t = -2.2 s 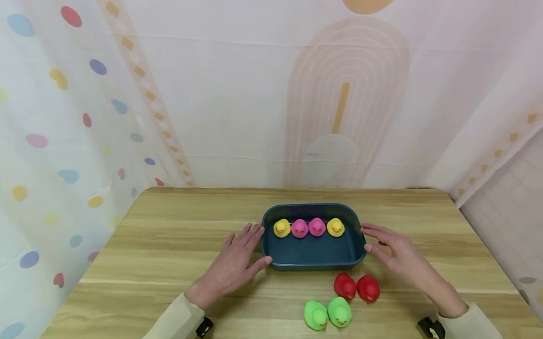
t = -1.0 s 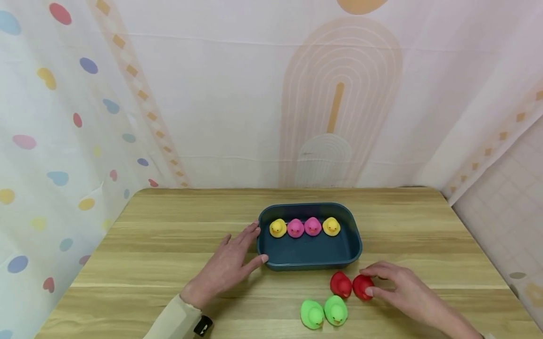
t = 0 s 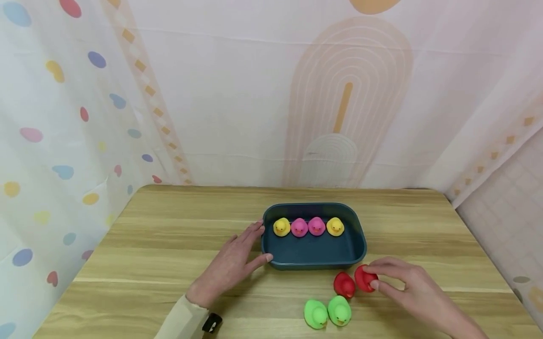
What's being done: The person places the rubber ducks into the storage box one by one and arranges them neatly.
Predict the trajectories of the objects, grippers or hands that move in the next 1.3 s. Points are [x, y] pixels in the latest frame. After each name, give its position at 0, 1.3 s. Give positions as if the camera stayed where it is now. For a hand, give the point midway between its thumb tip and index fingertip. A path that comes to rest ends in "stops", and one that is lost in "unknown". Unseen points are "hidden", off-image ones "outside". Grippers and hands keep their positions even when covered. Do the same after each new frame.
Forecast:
red rubber duck: [367, 279] [305, 248]
right hand: [353, 276] [292, 244]

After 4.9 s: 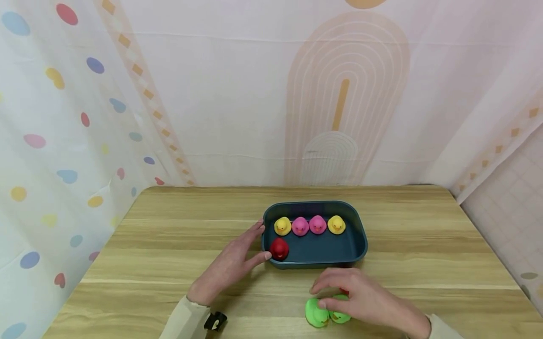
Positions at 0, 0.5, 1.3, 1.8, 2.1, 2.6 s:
green rubber duck: [316, 313] [316, 312] [314, 310] [307, 292] [305, 283] [303, 263]
right hand: [301, 297] [304, 313] [302, 313] [297, 294] [296, 283] [293, 262]

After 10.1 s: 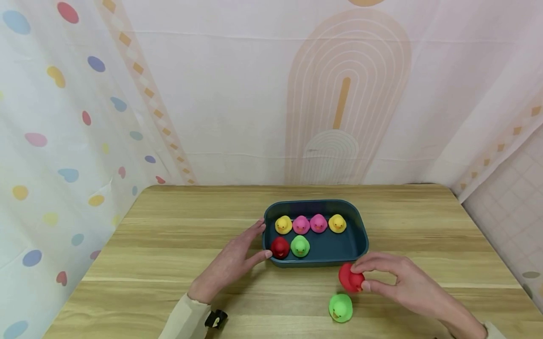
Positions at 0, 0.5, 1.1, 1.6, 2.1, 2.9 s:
red rubber duck: [351, 277] [349, 269] [345, 258] [341, 250] [336, 244] [329, 241]
right hand: [342, 277] [341, 269] [337, 256] [331, 246] [325, 238] [317, 236]

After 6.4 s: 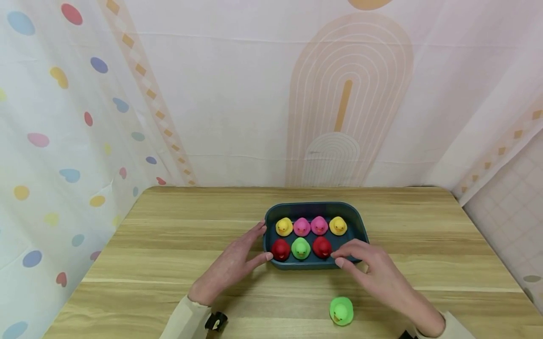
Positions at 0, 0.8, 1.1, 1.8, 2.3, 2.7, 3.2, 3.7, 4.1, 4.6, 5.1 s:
green rubber duck: [341, 311] [341, 311] [341, 311] [341, 310] [344, 307] [344, 305] [343, 297] [344, 290] [345, 281] [344, 269] [344, 256]
right hand: [321, 258] [323, 280] [322, 290] [322, 306] [323, 306] [325, 307] [325, 297] [328, 290] [330, 280] [331, 268] [333, 253]

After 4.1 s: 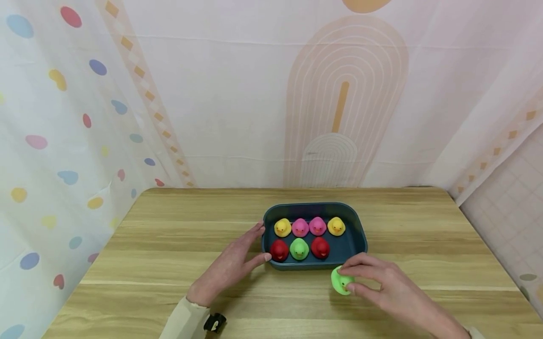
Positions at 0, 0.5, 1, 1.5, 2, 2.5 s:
green rubber duck: [343, 281] [342, 268] [342, 256] [343, 246] stops
right hand: [328, 279] [329, 268] [331, 253] [329, 243] stops

